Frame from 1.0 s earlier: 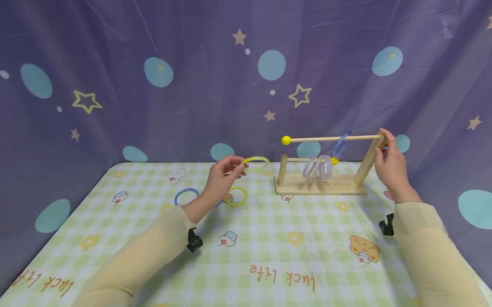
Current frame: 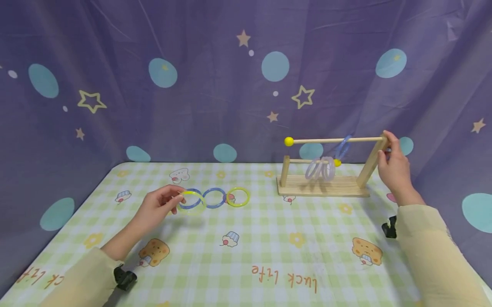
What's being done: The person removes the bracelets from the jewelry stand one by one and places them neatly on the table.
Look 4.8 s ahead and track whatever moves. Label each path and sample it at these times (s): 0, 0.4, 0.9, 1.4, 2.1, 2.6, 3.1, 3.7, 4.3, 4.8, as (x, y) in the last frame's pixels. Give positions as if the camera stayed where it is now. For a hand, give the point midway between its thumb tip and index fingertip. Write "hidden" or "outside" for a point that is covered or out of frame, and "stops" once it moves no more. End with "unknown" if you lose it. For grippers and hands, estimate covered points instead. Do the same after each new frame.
yellow bracelet: (190, 200) (184, 215) (181, 222) (181, 225) (181, 223) stops
left hand: (179, 195) (176, 204) (175, 210) (177, 213) (175, 212) (176, 210) (205, 195) (267, 179) (303, 158) (320, 150)

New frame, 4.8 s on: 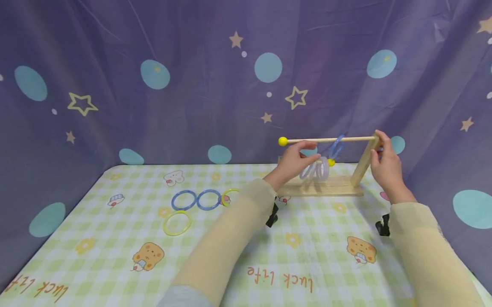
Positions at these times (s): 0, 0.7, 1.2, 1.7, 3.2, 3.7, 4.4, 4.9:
blue bracelet: (336, 148) (336, 148) (336, 147) (336, 147) (312, 149) (301, 149) (291, 148) (280, 142)
left hand: (314, 150) (330, 150) (332, 150) (340, 152) (306, 155) (296, 155) (284, 153) (274, 150)

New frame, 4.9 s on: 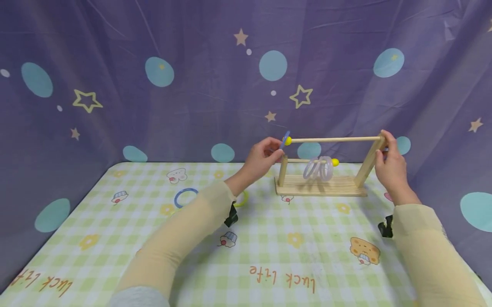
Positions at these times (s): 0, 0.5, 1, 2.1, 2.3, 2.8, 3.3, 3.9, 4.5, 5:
blue bracelet: (284, 142) (267, 142) (242, 153) (214, 207) (212, 214) (210, 222) (210, 228) (207, 223) stops
left hand: (278, 150) (259, 149) (230, 156) (208, 196) (208, 202) (209, 210) (210, 217) (206, 214) (206, 210) (226, 204)

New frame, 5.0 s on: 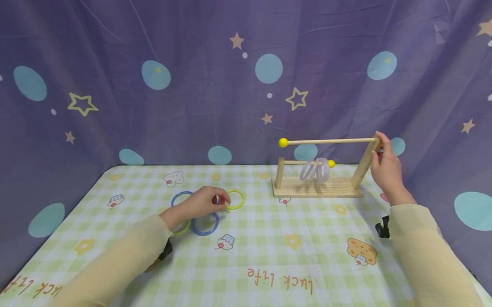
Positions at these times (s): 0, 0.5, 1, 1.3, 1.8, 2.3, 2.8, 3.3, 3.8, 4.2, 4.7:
translucent white bracelet: (324, 170) (324, 170) (324, 170) (324, 170) (324, 170) (324, 170) (324, 168) (325, 168) (323, 168) (329, 168) (337, 168)
left hand: (224, 206) (270, 198) (302, 193) (318, 188) (325, 181) (323, 180) (324, 179) (327, 178) (323, 176) (325, 174) (329, 176)

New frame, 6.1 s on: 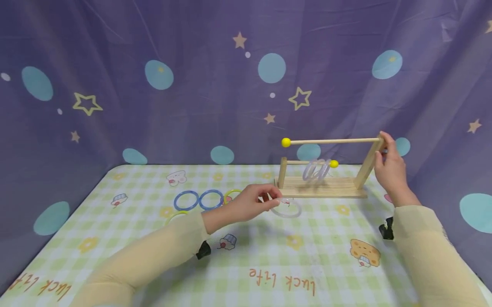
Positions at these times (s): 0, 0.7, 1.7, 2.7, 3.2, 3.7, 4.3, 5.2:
translucent white bracelet: (287, 207) (251, 208) (241, 231) (234, 222) stops
left hand: (275, 202) (243, 201) (240, 219) (235, 213) (235, 211) (259, 206) (299, 197) (312, 178)

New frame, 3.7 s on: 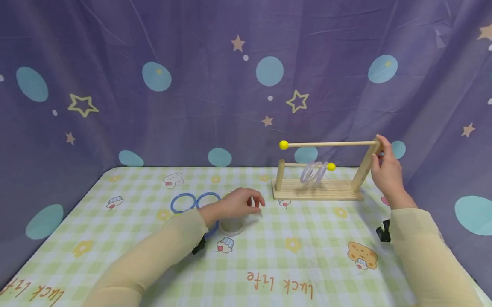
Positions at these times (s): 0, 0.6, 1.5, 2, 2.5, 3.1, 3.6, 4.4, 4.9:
translucent lilac bracelet: (321, 173) (321, 173) (321, 173) (321, 173) (322, 173) (325, 173) (337, 176) (316, 205) (288, 209)
left hand: (257, 209) (297, 199) (309, 180) (313, 179) (320, 176) (321, 177) (326, 179) (309, 196) (280, 199)

